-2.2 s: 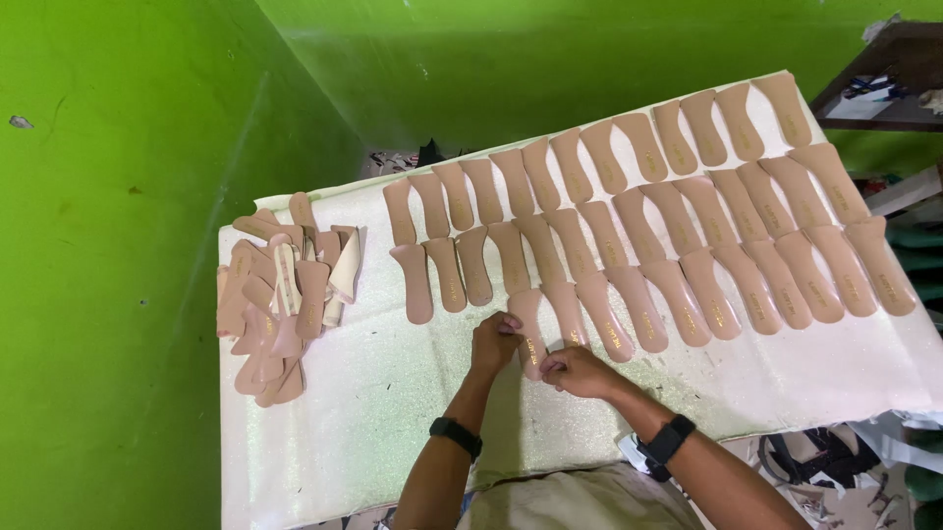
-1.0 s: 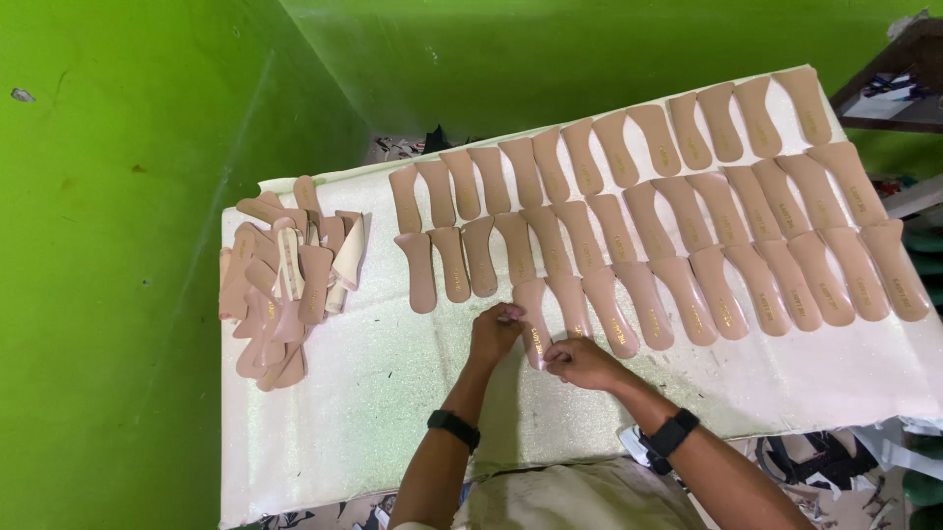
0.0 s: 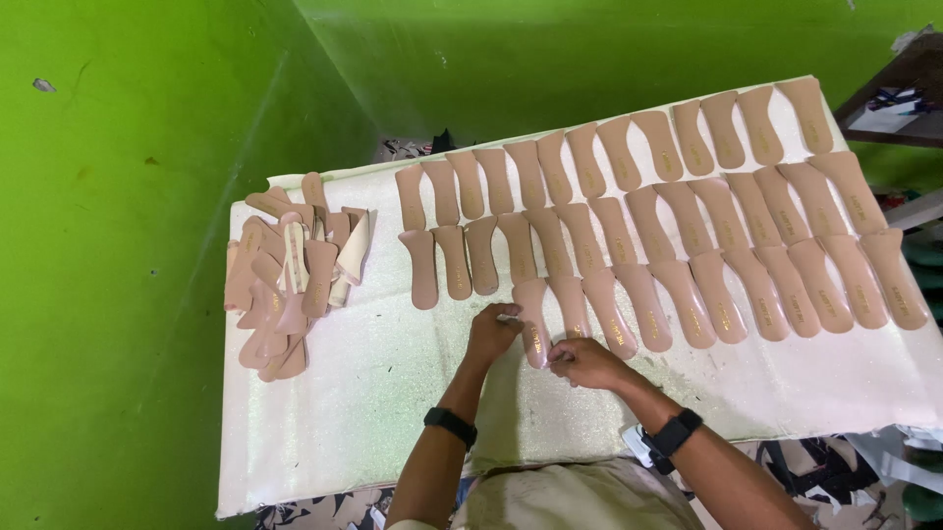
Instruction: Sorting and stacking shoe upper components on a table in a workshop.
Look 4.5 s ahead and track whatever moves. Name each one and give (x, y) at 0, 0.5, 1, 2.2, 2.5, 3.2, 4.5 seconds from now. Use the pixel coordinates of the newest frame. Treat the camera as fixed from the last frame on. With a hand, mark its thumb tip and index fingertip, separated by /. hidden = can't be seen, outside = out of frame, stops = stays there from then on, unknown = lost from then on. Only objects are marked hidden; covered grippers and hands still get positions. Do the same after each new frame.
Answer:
tan insole piece with gold lettering: (318, 280) (318, 280) (318, 280) (318, 280) (312, 260) (320, 260) (327, 280)
left hand: (520, 322)/(515, 309) (518, 319)/(518, 307) (471, 309)/(469, 300) (226, 328)/(229, 324) (264, 297)/(264, 294) (289, 288)/(290, 287) (296, 311)/(297, 305)
right hand: (551, 369)/(550, 365) (557, 368)/(553, 364) (540, 354)/(535, 344) (305, 289)/(308, 283) (308, 285)/(314, 277) (302, 281)/(301, 283) (316, 306)/(318, 306)

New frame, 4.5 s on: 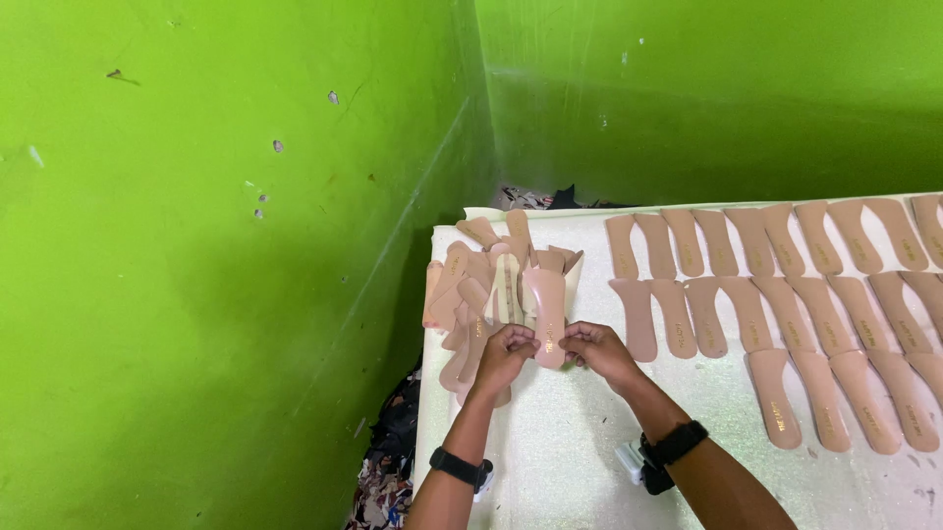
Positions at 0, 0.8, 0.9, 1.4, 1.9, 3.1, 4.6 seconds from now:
tan insole piece with gold lettering: (550, 317) (596, 385) (611, 390) (673, 393) (724, 411) (716, 410) (723, 405)
left hand: (536, 344)/(535, 338) (589, 355)/(585, 370) (600, 358)/(594, 373) (662, 365)/(661, 375) (727, 386)/(728, 393) (714, 404)/(712, 403) (723, 397)/(717, 397)
right hand: (563, 342)/(559, 343) (608, 430)/(598, 420) (626, 434)/(615, 425) (705, 451)/(703, 448) (767, 466)/(765, 470) (759, 463)/(761, 467) (768, 456)/(771, 463)

